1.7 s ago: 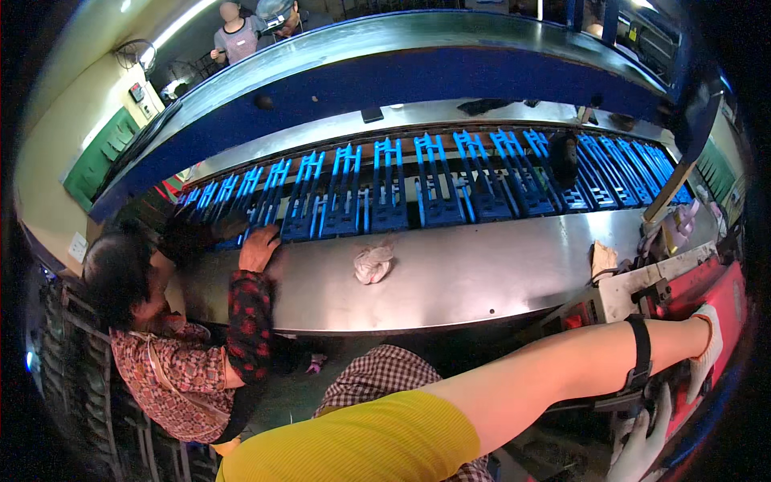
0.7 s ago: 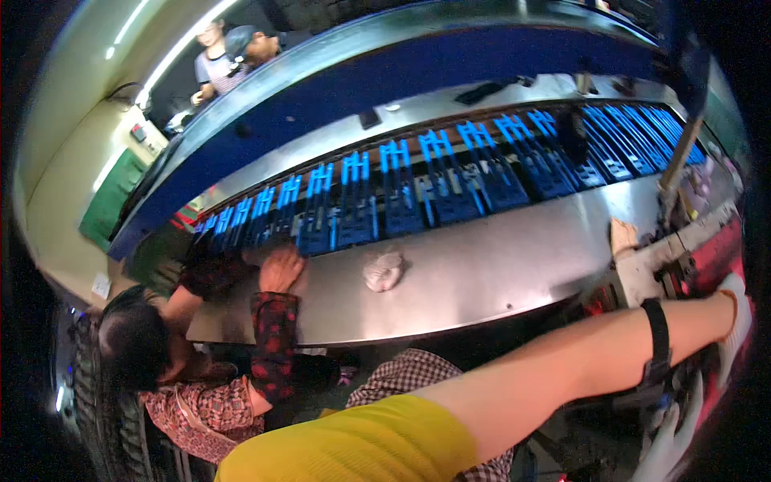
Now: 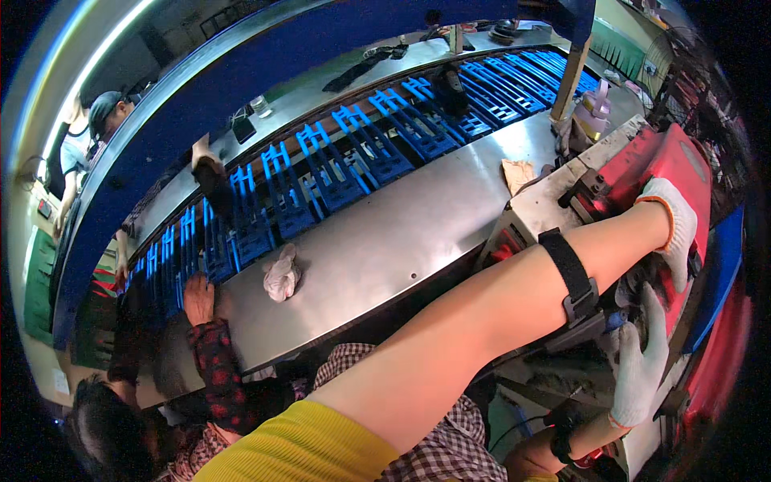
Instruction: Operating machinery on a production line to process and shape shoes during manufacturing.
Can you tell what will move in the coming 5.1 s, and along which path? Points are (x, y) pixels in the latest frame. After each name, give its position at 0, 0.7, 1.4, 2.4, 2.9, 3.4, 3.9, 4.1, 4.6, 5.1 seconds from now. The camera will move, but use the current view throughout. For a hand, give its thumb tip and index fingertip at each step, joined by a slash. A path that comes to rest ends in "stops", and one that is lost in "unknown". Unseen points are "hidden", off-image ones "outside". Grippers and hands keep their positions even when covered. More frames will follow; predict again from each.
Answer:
red press lid with black handle: (669, 181) (663, 191) (663, 191) (663, 191) (674, 199) (691, 220) hidden hidden (600, 66) (600, 66)
cam latch with tape-wrapped lever: (632, 301) (628, 288) (628, 292) (627, 294) (617, 299) (616, 292) (615, 283) stops
black leather shoe: (214, 187) (214, 187) (232, 204) (384, 229) stops
black leather shoe: hidden hidden hidden hidden hidden hidden (669, 209) (628, 189) (683, 244) (417, 125)
left hand: (668, 291)/(667, 244) (489, 145)/(471, 111) (239, 199)/(242, 191) (451, 189)/(454, 123) (671, 275)/(666, 254) (686, 265)/(687, 249) unknown
right hand: (629, 336)/(646, 288) (647, 319)/(648, 288) (645, 321)/(650, 289) (644, 326)/(635, 300) (617, 323)/(611, 305) (570, 295)/(602, 267) (661, 248)/(674, 224) (622, 194)/(651, 171) (673, 284)/(709, 241) (453, 291)/(483, 231)

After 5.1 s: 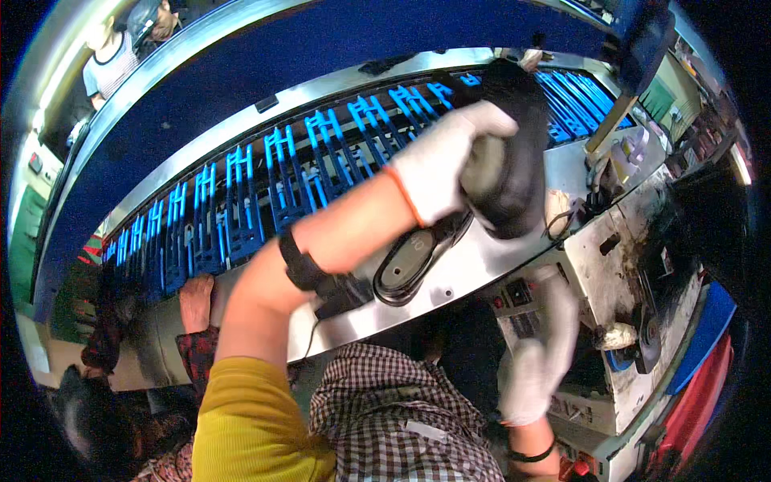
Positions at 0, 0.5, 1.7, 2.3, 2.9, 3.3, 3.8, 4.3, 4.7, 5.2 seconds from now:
red press lid with black handle: (720, 205) (720, 205) (720, 205) hidden hidden (733, 307) (717, 303) (739, 269) hidden (706, 310)
black leather shoe: (419, 253) (419, 253) (632, 301) (671, 271) (695, 276) (699, 327) (699, 327) (680, 266) (688, 279) (696, 291)
black leather shoe: (508, 151) (442, 105) (654, 232) stops
left hand: (506, 118)/(528, 136) (454, 102)/(431, 92) (575, 287)/(575, 233) unknown
right hand: (525, 336)/(554, 278) (505, 364)/(514, 344) (642, 355)/(630, 292) (649, 246)/(670, 246) (647, 268)/(678, 256) (666, 312)/(665, 310) (653, 370)/(651, 361) (650, 262)/(663, 238) (655, 273)/(674, 251) (582, 439)/(565, 416)

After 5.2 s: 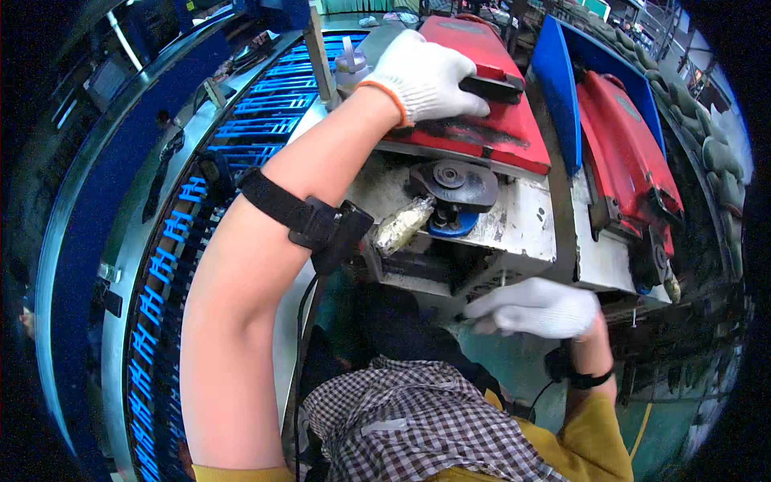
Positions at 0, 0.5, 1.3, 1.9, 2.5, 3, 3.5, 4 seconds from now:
red press lid with black handle: (482, 96) (465, 35) outside (469, 31) (482, 62) (462, 92) (465, 91) (451, 84)
cam latch with tape-wrapped lever: (434, 195) (434, 195) (434, 195) (434, 195) (434, 195) (434, 195) (469, 197) (455, 188)
left hand: (482, 112)/(451, 82) outside outside outside (499, 20)/outside (476, 136)/(455, 130) (473, 125)/(461, 124) (608, 197)/(609, 165)
right hand: (497, 320)/(470, 311) (413, 218)/(421, 210) (409, 214)/(414, 210) (410, 215)/(411, 210) (405, 208)/(404, 204) (421, 265)/(375, 243) (538, 230)/(493, 219) (669, 273)/(674, 263)

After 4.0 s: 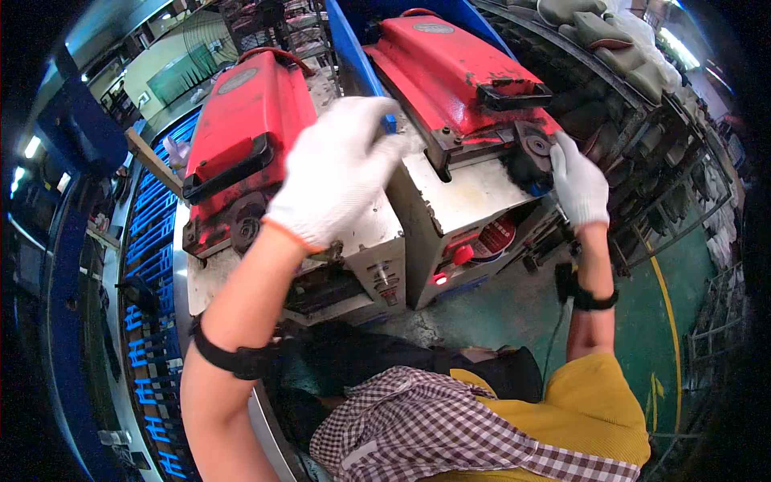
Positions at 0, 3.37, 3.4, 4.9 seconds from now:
crumpled whitish rag: hidden outside outside (239, 474)
left hand: (397, 143)/(385, 109) outside/(233, 481) outside outside
right hand: (557, 151)/(559, 137) (306, 349)/(294, 344) (302, 354)/(290, 350) (297, 354)/(287, 345)

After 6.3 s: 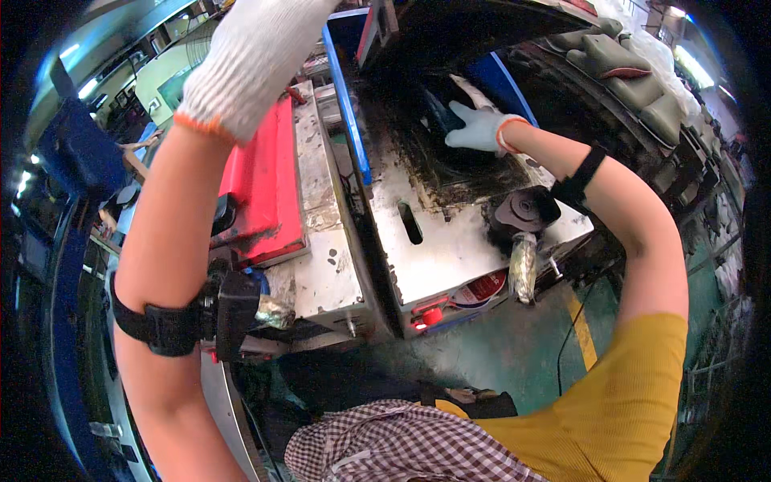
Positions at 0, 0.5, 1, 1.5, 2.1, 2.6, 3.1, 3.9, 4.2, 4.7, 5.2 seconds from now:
red press lid with black handle: (259, 181) (259, 181) (259, 181) (259, 181) (259, 181) (259, 181) (229, 157) (243, 140) (247, 143) (248, 138) (250, 157)
red press lid with black handle: (482, 24) (488, 24) (472, 103) (420, 126) (370, 137) stops
cam latch with tape-wrapped lever: (267, 301) (267, 301) (267, 301) (267, 301) (267, 301) (267, 301) (255, 277) (265, 281) (275, 277) (259, 299) (256, 266)
cam latch with tape-wrapped lever: (525, 229) (525, 229) (526, 217) (546, 211) (518, 225) (471, 246) stops
crumpled whitish rag: (214, 479) (214, 479) (214, 479) (214, 479) (208, 478) (209, 463) (208, 472) stops
left hand: outside outside (443, 152)/(434, 113) (447, 182)/(443, 171) (205, 468)/(184, 463) (215, 462)/(189, 454) (216, 235)/(211, 217) (252, 211)/(246, 200) (263, 196)/(255, 184) (284, 182)/(276, 172) (236, 193)/(223, 174)
right hand: (449, 141)/(455, 104) (452, 143)/(458, 109) (495, 290)/(501, 272) (584, 204)/(597, 188) (310, 387)/(298, 391) (209, 372)/(188, 369) (271, 274)/(267, 269) (280, 273)/(268, 271) (276, 270)/(270, 264) (255, 298)/(246, 283) (244, 335)/(234, 316)

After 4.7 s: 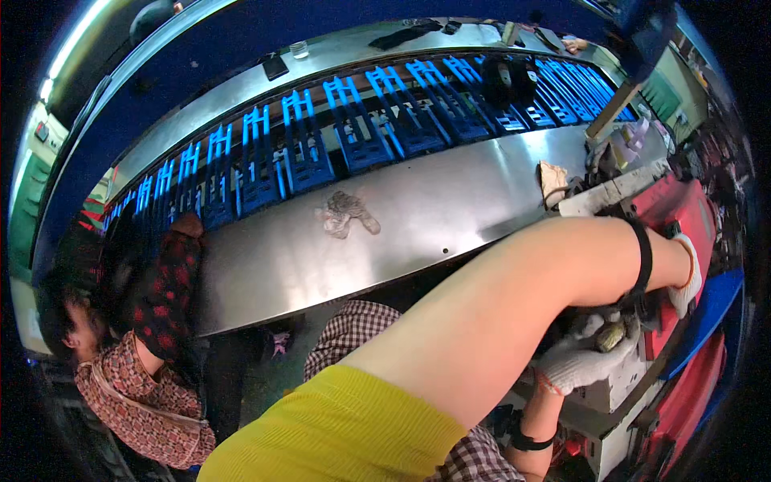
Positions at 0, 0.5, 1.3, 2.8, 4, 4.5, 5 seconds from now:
red press lid with black handle: (675, 229) (670, 246) hidden hidden hidden (724, 236) (724, 236)
cam latch with tape-wrapped lever: (617, 323) (612, 284) (632, 314) stops
black leather shoe: hidden hidden hidden hidden (267, 128) (259, 138) (550, 181)
left hand: (677, 321)/(673, 296) (689, 301)/(690, 268) (716, 257)/(733, 204) (431, 78)/(429, 78) (318, 158)/(291, 147) (248, 125)/(259, 129) (475, 182)/(511, 172)
right hand: (627, 330)/(628, 308) (558, 280)/(567, 260) (684, 245)/(687, 233) (467, 259)/(464, 241) (471, 235)/(469, 224) (442, 229)/(439, 216) (515, 269)/(573, 213)

